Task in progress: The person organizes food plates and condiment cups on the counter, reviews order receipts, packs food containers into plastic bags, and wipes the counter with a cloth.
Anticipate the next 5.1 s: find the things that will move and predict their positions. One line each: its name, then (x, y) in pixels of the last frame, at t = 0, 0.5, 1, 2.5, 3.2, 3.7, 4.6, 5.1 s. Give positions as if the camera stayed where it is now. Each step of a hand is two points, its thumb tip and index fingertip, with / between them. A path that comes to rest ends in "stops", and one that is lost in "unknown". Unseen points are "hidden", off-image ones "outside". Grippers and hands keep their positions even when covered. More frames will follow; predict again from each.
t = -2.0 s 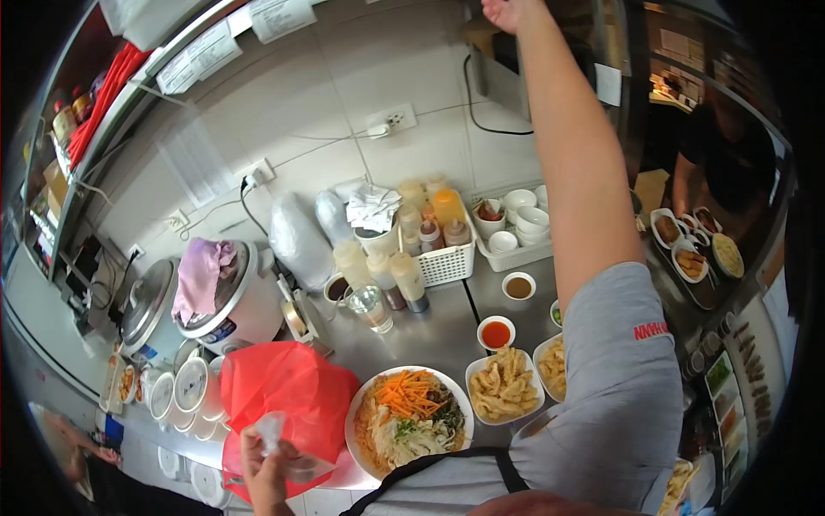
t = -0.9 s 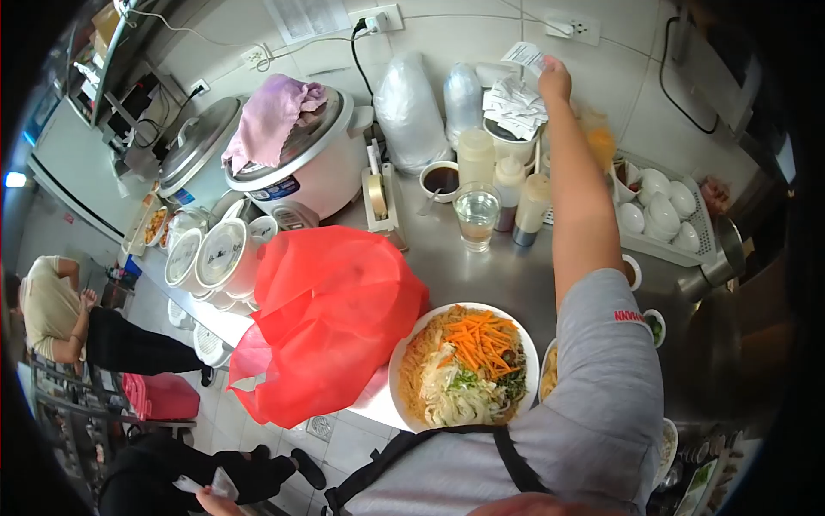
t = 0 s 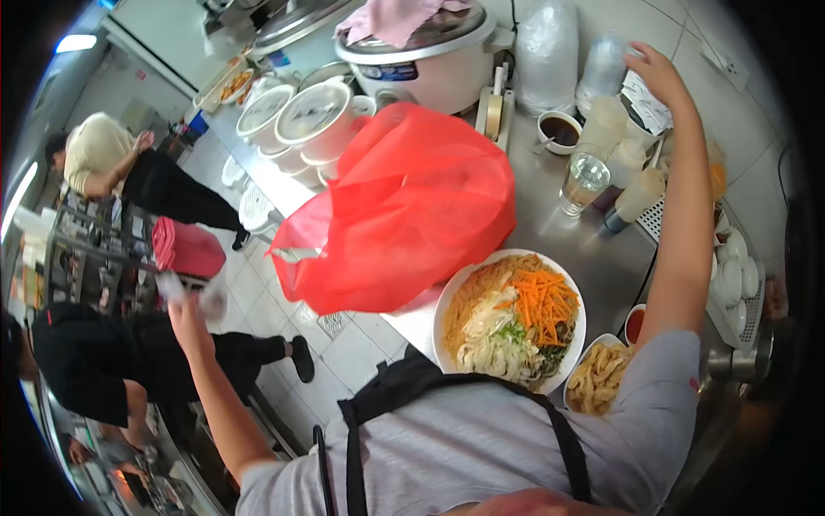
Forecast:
small clear plastic bag of sauce: (193, 297) (371, 199) hidden hidden hidden hidden hidden hidden
red plastic bag: (406, 209) (389, 230) (414, 268) (573, 271) stops
white cup of red sauce: (637, 325) (637, 325) (637, 325) (677, 295) (674, 288) stops
white cup of small green limes: (678, 380) (678, 380) (678, 380) (682, 363) (700, 341) stops
square plate of fried strips: (637, 419) (637, 419) (637, 419) (637, 419) (648, 423) (685, 417) (717, 413) (717, 413)
large round plate of fried rice: (616, 501) (616, 501) (616, 501) (616, 501) (616, 501) (596, 494) (677, 476) (677, 476)
square plate of crispy pork: hidden hidden (566, 458) (566, 458) (566, 458) (566, 458) (566, 458) (583, 462)
left hand: (187, 296)/(187, 292) (364, 206)/(378, 196) (435, 280)/(445, 267) (671, 313)/(677, 272) (656, 391)/(648, 386) (679, 388)/(675, 391) (684, 424)/(682, 418) (639, 372)/(633, 366)
right hand: (627, 60)/(630, 47) (440, 272)/(426, 265) (480, 346)/(470, 332) (669, 375)/(702, 364) (657, 497)/(661, 492) outside (625, 474)/(621, 469) (593, 493)/(595, 479)

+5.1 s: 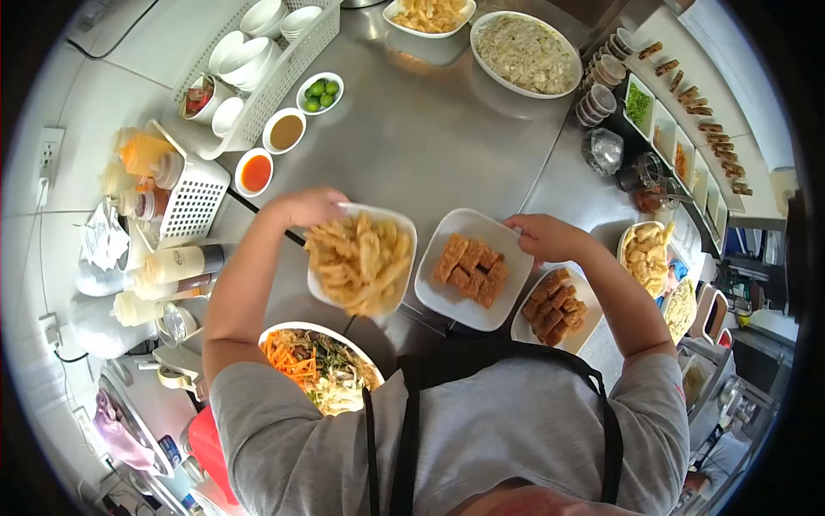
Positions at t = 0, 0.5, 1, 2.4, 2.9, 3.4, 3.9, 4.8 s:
white cup of small green limes: (320, 93) (320, 93) (320, 93) (320, 93) (320, 93) (320, 93) (320, 93) (291, 98)
square plate of fried strips: (361, 259) (403, 94) (411, 71) stops
square plate of crispy pork: (473, 268) (520, 147) (516, 128) stops
square plate of sliced pork belly: (557, 308) (557, 308) (556, 309) (478, 245) stops
large noodle platter with carrots: (322, 370) (322, 370) (322, 370) (324, 324) (357, 213) (357, 208) stops
left hand: (345, 214)/(345, 216) (358, 101)/(368, 104) (317, 113)/(313, 116) (282, 379)/(275, 362) (300, 280)/(292, 264) (254, 203)/(228, 194) (248, 114)/(235, 104) (277, 215)/(244, 190)
right hand: (526, 239)/(507, 232) (558, 181)/(552, 170) (587, 293)/(578, 281) (339, 272)/(355, 246) (376, 108)/(378, 121) (378, 167)/(409, 131) (394, 153)/(400, 118) (318, 112)/(323, 108)

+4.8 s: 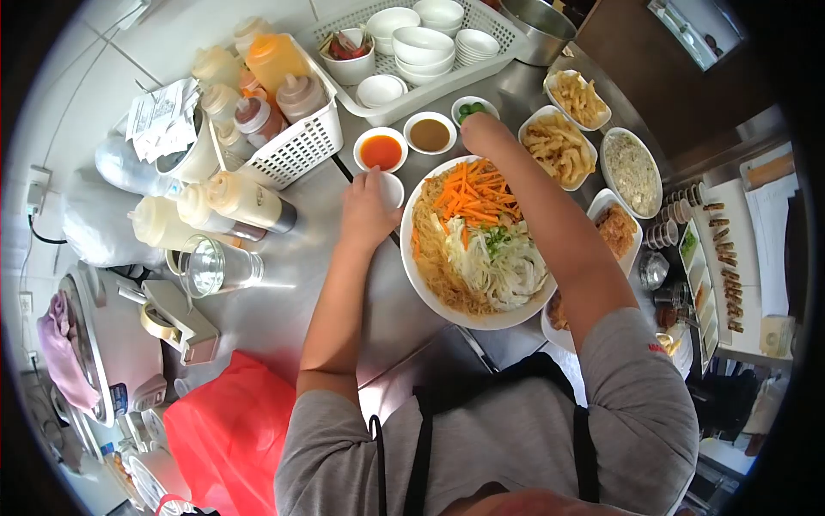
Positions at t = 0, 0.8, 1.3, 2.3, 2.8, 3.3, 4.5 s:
white cup of light brown sauce: (429, 134) (441, 124) (458, 111) (476, 108) stops
white cup of small green limes: (474, 112) (504, 95) stops
small white sauce cup: (388, 190) (400, 184) (410, 167) (388, 141) stops
small white sauce cup: (388, 193) (400, 187) (409, 169) (366, 172) stops
squeeze bottle of brown sauce: (300, 97) (300, 97) (300, 97) (300, 97) (300, 97) (285, 39) (439, 129)
left hand: (398, 210)/(373, 167) (410, 209)/(385, 146) (419, 191)/(398, 132) (388, 189)/(339, 149) (322, 106)/(263, 85) (319, 43)/(226, 20) (408, 127)/(426, 116)
right hand: (467, 135)/(469, 134) (443, 146)/(453, 103) (464, 125)/(471, 85) (388, 161)/(387, 161) (389, 169)/(384, 155) (378, 119)/(387, 41) (465, 136)/(453, 116)

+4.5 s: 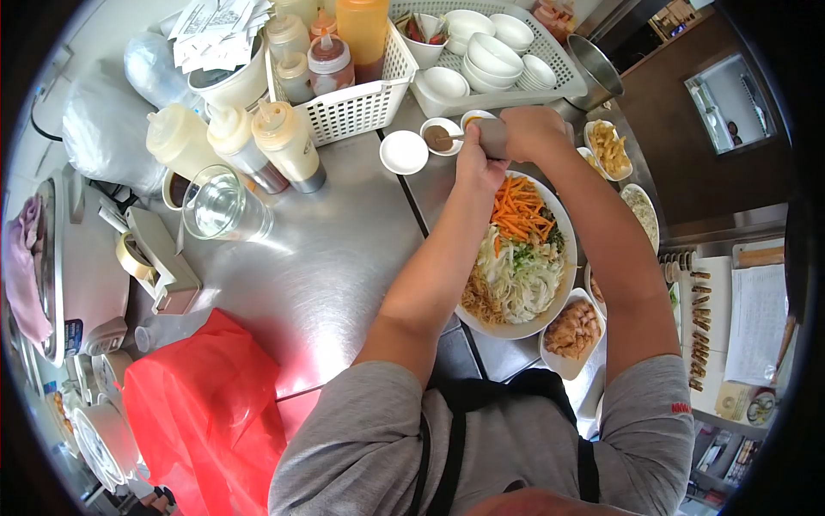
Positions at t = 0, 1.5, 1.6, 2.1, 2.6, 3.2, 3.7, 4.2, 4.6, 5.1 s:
squeeze bottle of brown sauce: (495, 138) (455, 144) (457, 140) (460, 81) (402, 41) (428, 68) stops
square plate of battered fried pieces: hidden hidden hidden hidden (621, 406) (621, 406) (621, 406) (621, 406) (620, 404) (613, 391)
left hand: (468, 126)/(485, 122) (426, 137)/(440, 129) (429, 128)/(438, 124) (477, 46)/(423, 26) (417, 39)/(366, 1) unknown
right hand: (525, 152)/(517, 131) (482, 154)/(471, 127) (482, 160)/(472, 122) (439, 116)/(471, 51) (544, 232)/(560, 165) (595, 340)/(597, 304) (664, 425)/(680, 406) (605, 457)/(605, 454) (620, 431)/(626, 428) (635, 433)/(632, 432)

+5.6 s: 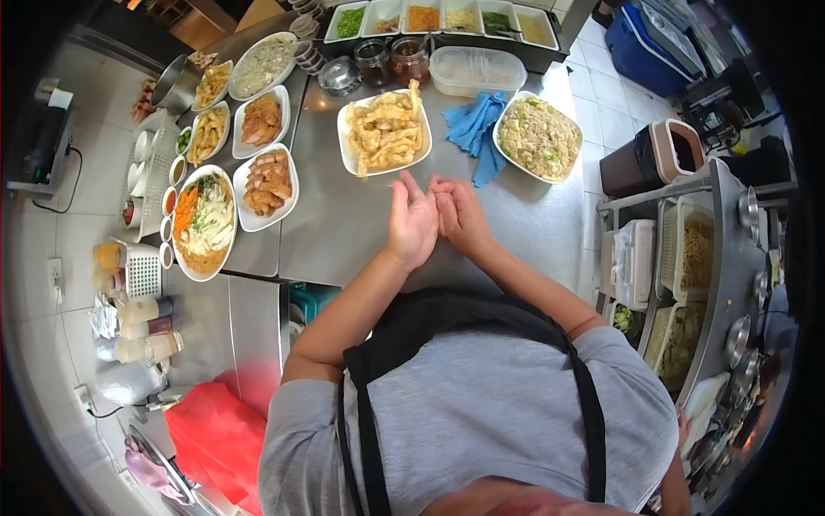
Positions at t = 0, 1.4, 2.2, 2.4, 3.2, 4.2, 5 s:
pink cloth: (438, 200) (377, 256) (211, 354) stops
blue cloth: (477, 133) (349, 240) (193, 355) stops
left hand: (389, 181)/(422, 162) (327, 255)/(340, 244) (104, 306)/(101, 305) unknown
right hand: (441, 195)/(441, 184) (352, 276)/(356, 255) (283, 269)/(289, 263) unknown

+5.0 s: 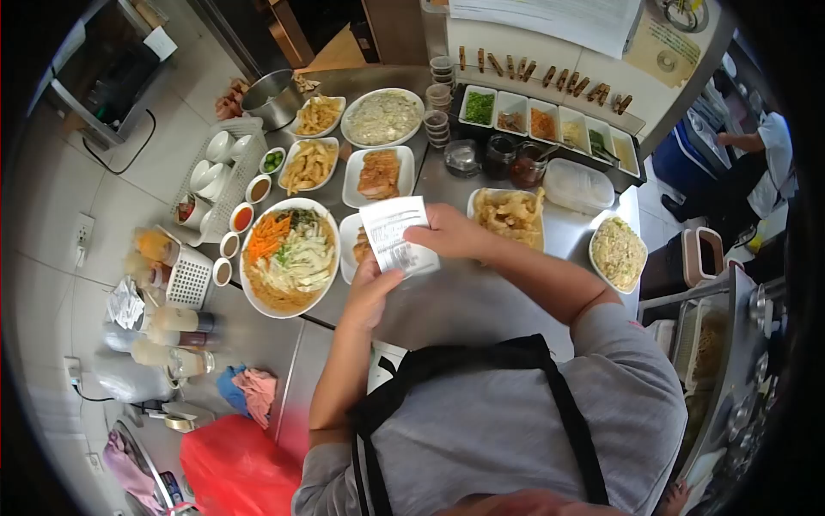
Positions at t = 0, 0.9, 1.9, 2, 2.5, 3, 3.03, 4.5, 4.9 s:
white order receipt: (400, 236) (310, 320) (322, 327) (322, 332) (351, 326) (404, 330) stops
wooden clothespin: (531, 70) (510, 66) (349, 149) (349, 158) hidden hidden hidden hidden hidden
left hand: (397, 261)/(398, 240) (316, 333)/(313, 322) (327, 339)/(326, 328) (330, 345)/(330, 335) (358, 341)/(363, 333) (413, 346)/(390, 333) (414, 346)/(392, 333) (420, 344)/(400, 331) (423, 344)/(401, 331)
right hand: (405, 236)/(397, 230) (512, 59)/(514, 56) (353, 136)/(355, 135) (350, 143)/(351, 142) (377, 298)/(363, 281) (432, 325)/(418, 306) (433, 325)/(419, 307) (432, 301)/(425, 304) (423, 327)/(417, 331)

